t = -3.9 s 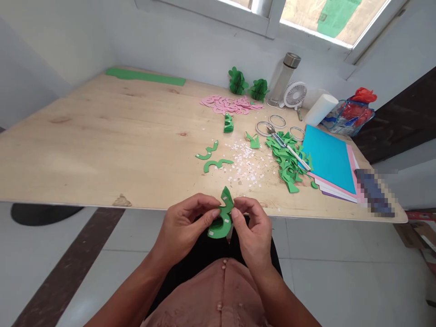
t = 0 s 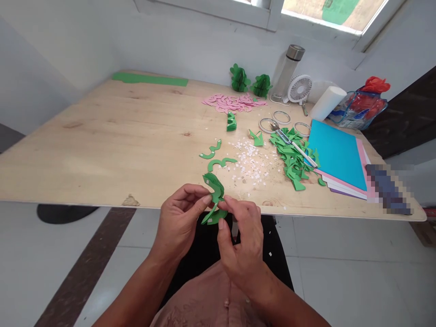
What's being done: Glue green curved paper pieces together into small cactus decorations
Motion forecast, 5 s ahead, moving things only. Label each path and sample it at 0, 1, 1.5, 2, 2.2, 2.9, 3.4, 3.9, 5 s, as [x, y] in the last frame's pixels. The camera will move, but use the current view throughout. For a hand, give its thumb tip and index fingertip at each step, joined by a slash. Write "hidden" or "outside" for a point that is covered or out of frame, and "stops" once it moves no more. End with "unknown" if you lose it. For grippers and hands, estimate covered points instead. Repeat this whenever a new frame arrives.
layered green curved paper stack: [216, 202] [217, 206] [217, 205] [217, 205] [215, 204] [223, 187] [237, 163] [239, 153] [235, 153]
left hand: [215, 197]/[208, 196] [211, 208]/[210, 205] [210, 207]/[211, 203] [210, 207]/[209, 203] [211, 206]/[210, 200] [216, 189]/[225, 185] [231, 160]/[238, 161] [234, 151]/[241, 150] [230, 153]/[237, 151]
right hand: [226, 223]/[224, 199] [231, 217]/[232, 196] [228, 221]/[221, 205] [227, 221]/[218, 208] [228, 219]/[218, 207] [241, 199]/[231, 187] [288, 126]/[283, 129] [279, 122]/[274, 122] [278, 120]/[277, 122]

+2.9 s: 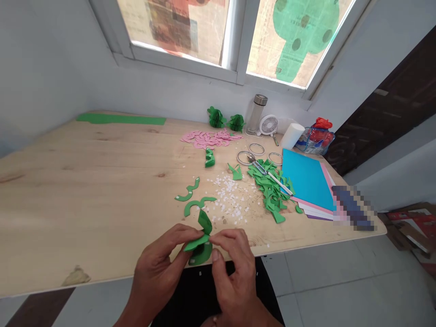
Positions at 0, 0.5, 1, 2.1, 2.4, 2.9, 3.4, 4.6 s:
layered green curved paper stack: [202, 242] [216, 211] [217, 198] [214, 198] stops
left hand: [194, 244]/[203, 239] [209, 208]/[216, 208] [212, 196]/[219, 195] [208, 198]/[216, 196] [207, 198]/[214, 196] [208, 196]/[217, 193] [210, 196]/[217, 196] [210, 199]/[218, 193]
right hand: [221, 252]/[210, 241] [262, 161]/[259, 163] [255, 154]/[251, 154] [254, 152]/[253, 153] [254, 152]/[253, 153] [230, 170]/[229, 172] [221, 187]/[219, 187] [222, 186]/[214, 185]

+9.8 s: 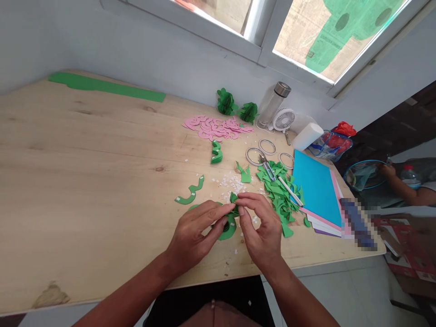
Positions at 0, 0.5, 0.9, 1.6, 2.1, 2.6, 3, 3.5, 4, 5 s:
layered green curved paper stack: [230, 219] [231, 220] [233, 221] [233, 221] [237, 234] [246, 251] [257, 271] [272, 303] outside outside
left hand: [225, 219]/[237, 209] [225, 222]/[238, 212] [225, 223]/[239, 214] [226, 223]/[237, 218] [228, 231]/[235, 225] [238, 245]/[246, 237] [244, 266]/[263, 257] [256, 294]/[280, 288] [259, 314]/[292, 309] outside/[283, 318]
right hand: [244, 209]/[234, 204] [240, 207]/[237, 207] [242, 207]/[238, 208] [242, 209]/[238, 210] [247, 219]/[246, 220] [255, 232]/[254, 233] [266, 248]/[264, 251] [282, 270]/[279, 277] [292, 291]/[290, 307] [285, 303]/[289, 321]

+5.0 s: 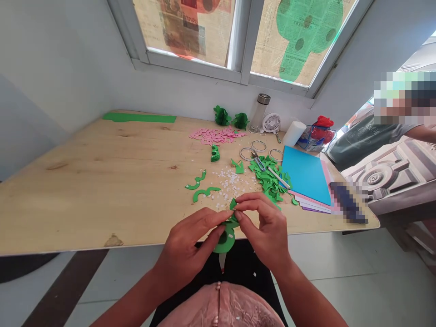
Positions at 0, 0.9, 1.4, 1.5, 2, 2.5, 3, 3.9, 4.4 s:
layered green curved paper stack: [228, 230] [229, 224] [226, 215] [228, 210] [233, 208] [229, 214] stops
single green curved paper piece: hidden [225, 203] [219, 200] [216, 200] [210, 211] hidden hidden hidden hidden
left hand: [220, 227]/[234, 217] [228, 217]/[225, 213] [221, 207]/[219, 206] [215, 203]/[213, 202] [209, 207]/[211, 207] [234, 202]/[231, 193] [229, 204]/[224, 197] [229, 207]/[231, 200] [230, 210]/[230, 202]
right hand: [238, 212]/[234, 213] [239, 207]/[236, 206] [234, 198]/[232, 198] [237, 196]/[235, 195] [242, 194]/[242, 194] [236, 200]/[235, 199] [238, 201]/[234, 201] [236, 202]/[232, 207] [237, 207]/[231, 207]

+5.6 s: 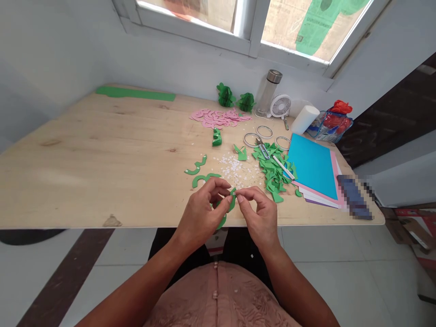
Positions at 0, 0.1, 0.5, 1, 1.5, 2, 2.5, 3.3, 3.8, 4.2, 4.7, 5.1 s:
left hand: [233, 197]/[230, 190] [233, 197]/[230, 191] [233, 199]/[230, 193] [232, 199]/[229, 193] [226, 201]/[228, 192] stops
right hand: [240, 197]/[233, 196] [240, 198]/[233, 197] [240, 199]/[233, 197] [240, 202]/[230, 198] [238, 208]/[230, 200] [240, 208]/[229, 199] [243, 204]/[231, 197] [240, 203]/[230, 197] [241, 203]/[230, 197] [241, 203]/[230, 197] [241, 204]/[230, 198] [240, 206]/[228, 199]

